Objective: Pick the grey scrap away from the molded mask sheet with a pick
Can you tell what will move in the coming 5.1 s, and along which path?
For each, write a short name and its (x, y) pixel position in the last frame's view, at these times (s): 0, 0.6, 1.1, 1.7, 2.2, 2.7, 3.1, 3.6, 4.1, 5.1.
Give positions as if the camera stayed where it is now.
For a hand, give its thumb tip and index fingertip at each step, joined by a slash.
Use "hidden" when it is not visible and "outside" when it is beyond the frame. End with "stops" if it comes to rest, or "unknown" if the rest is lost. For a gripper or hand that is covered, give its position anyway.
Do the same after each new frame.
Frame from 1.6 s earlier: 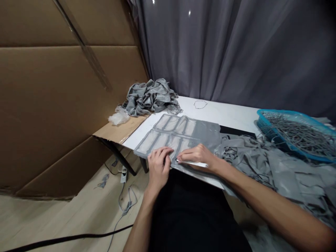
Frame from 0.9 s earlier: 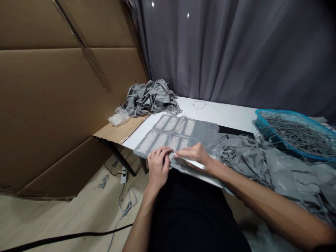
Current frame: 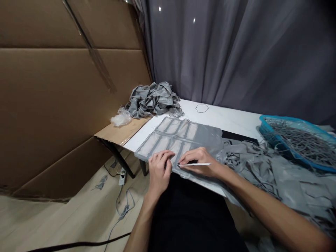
thin white pick tool: (194, 165) (195, 165) (193, 176) (193, 160) (199, 152) (194, 162) (197, 166) (195, 176) (195, 170) (192, 177)
right hand: (180, 166)/(181, 169) (180, 166)/(182, 169) (181, 165)/(181, 170) (181, 159)/(185, 164) (183, 153)/(187, 156) (180, 164)/(182, 167) (182, 167)/(181, 168) (181, 167)/(181, 173) (181, 164)/(181, 168) (180, 168)/(178, 175)

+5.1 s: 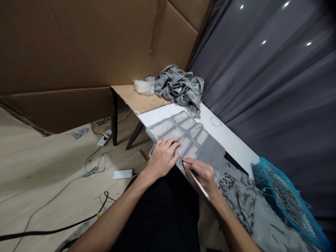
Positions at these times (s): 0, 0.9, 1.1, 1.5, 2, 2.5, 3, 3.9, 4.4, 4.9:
thin white pick tool: (195, 179) (199, 185) (202, 178) (200, 174) (194, 182) (197, 179) (201, 174) (195, 182) (199, 180) (206, 172)

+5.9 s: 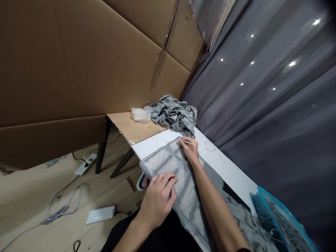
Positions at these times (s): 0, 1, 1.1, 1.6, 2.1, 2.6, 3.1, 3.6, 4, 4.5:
thin white pick tool: (188, 142) (188, 142) (188, 141) (188, 141) (189, 141) (189, 140) (186, 162) (217, 214) (228, 225) outside
left hand: (171, 186)/(179, 181) (171, 186)/(179, 181) (171, 186)/(179, 182) (171, 185)/(179, 181) (171, 186)/(179, 181) (171, 186)/(179, 181) (170, 189)/(179, 187) stops
right hand: (179, 139)/(179, 141) (179, 139)/(179, 139) (179, 139)/(179, 139) (179, 139)/(179, 139) (179, 139)/(179, 140) (179, 138)/(180, 139) (171, 161)/(173, 162) (197, 202)/(198, 204) (210, 209)/(208, 208) (270, 236)/(268, 237)

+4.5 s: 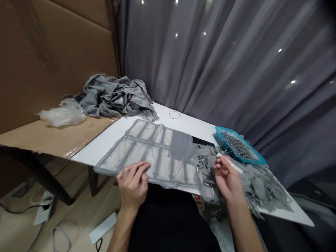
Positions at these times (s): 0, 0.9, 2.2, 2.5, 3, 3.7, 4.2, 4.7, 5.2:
thin white pick tool: (230, 163) (162, 143) (163, 148) (163, 147) (161, 156) (160, 153) (164, 144) (163, 148) (160, 155)
left hand: (143, 170)/(150, 166) (128, 166)/(134, 157) (132, 168)/(141, 160) stops
right hand: (220, 156)/(221, 157) (149, 145)/(154, 147) (151, 150)/(153, 153) (151, 149)/(152, 152) (152, 153)/(150, 156) (152, 150)/(149, 152) (151, 145)/(156, 148) (152, 150)/(154, 153) (153, 153)/(150, 154)

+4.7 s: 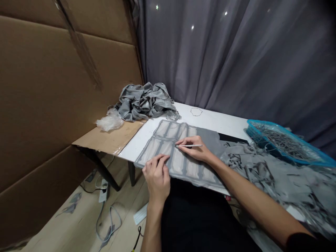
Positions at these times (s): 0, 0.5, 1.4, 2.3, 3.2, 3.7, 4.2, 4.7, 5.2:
thin white pick tool: (189, 146) (187, 152) (187, 145) (189, 147) (189, 147) (188, 149) (187, 152) (188, 147) (189, 149)

